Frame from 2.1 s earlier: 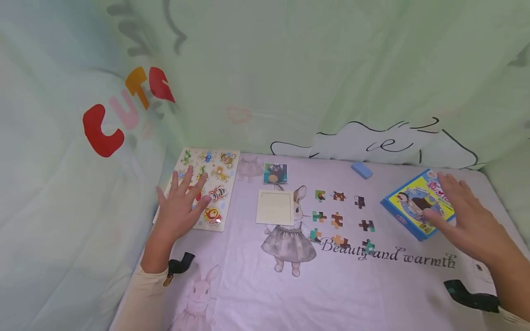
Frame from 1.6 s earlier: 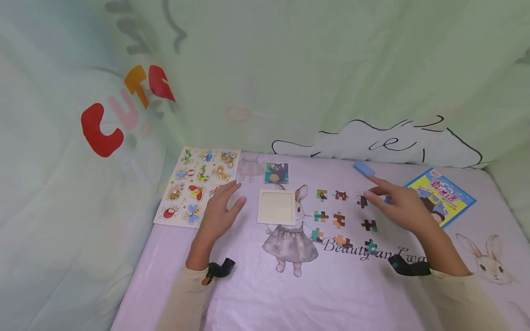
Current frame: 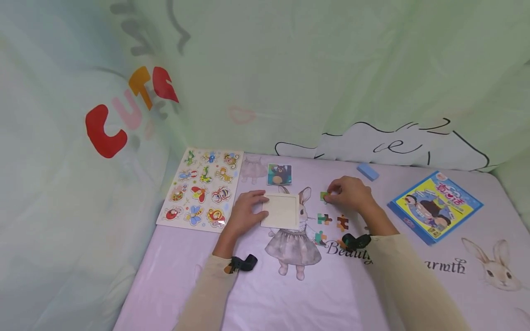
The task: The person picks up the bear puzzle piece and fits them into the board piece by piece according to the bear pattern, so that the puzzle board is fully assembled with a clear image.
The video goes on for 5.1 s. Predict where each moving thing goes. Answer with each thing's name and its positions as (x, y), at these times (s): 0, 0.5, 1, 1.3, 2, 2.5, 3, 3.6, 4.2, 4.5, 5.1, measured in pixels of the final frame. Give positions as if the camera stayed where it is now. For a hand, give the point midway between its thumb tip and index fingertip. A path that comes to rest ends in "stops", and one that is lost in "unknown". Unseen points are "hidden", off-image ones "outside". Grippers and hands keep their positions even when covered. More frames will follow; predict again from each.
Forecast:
green corner puzzle piece: (325, 197) (325, 197) (323, 195) (318, 198) (290, 202) (276, 206) (272, 206) stops
right hand: (339, 195) (339, 195) (339, 195) (331, 195) (302, 197) (290, 203) stops

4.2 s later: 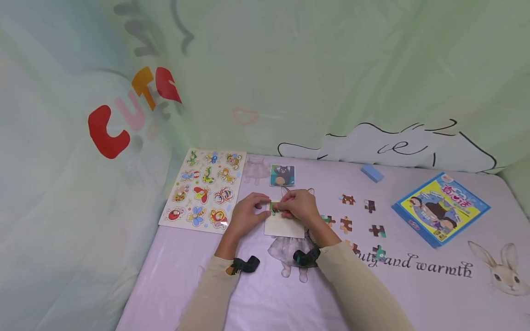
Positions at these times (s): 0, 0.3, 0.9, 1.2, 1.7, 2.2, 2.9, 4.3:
right hand: (290, 205) (290, 205) (291, 207) (291, 207) (304, 199) (353, 191) (359, 196) (361, 199)

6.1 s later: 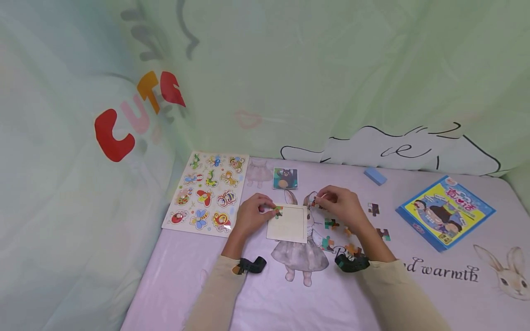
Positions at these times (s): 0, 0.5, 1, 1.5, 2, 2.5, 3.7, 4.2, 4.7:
brown bear-face puzzle piece: (316, 202) (301, 207) (289, 210) stops
right hand: (330, 198) (314, 202) (306, 206) stops

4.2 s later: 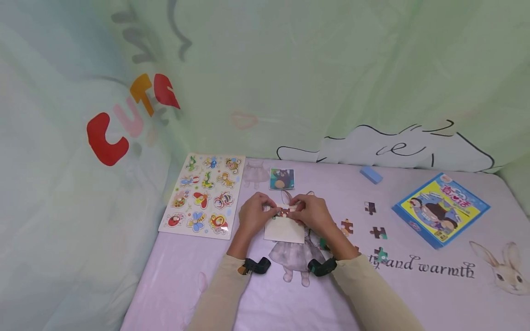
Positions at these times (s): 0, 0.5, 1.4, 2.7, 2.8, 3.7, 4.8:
right hand: (302, 209) (301, 208) (300, 212) (365, 195) (372, 196) (380, 206) (380, 209)

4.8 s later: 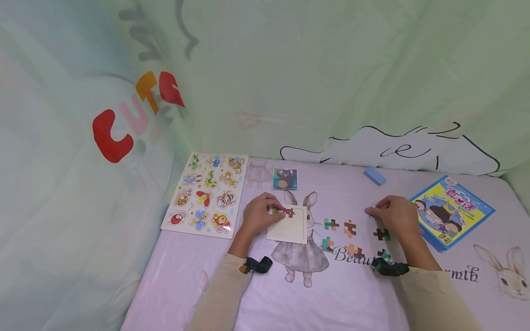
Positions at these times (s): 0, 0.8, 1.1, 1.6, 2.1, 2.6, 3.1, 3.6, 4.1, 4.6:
dark purple corner puzzle piece: (371, 211) (361, 208) (340, 204) (312, 209) (299, 214) stops
right hand: (384, 210) (372, 204) (354, 201) (330, 204) (316, 208) (314, 210) stops

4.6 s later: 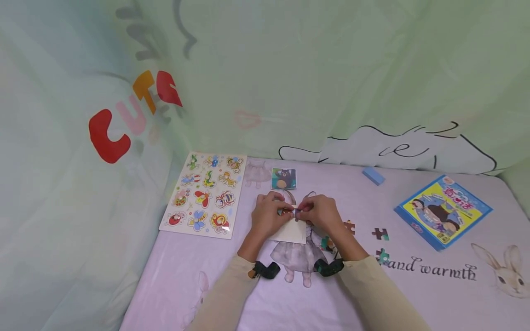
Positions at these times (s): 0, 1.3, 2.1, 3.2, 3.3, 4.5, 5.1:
teal edge puzzle piece: hidden hidden hidden (328, 224) (328, 224) (323, 220) (306, 215)
left hand: (304, 210) (291, 211) stops
right hand: (310, 213) (306, 213) (312, 212) (341, 221) (341, 223) (340, 219) (322, 215)

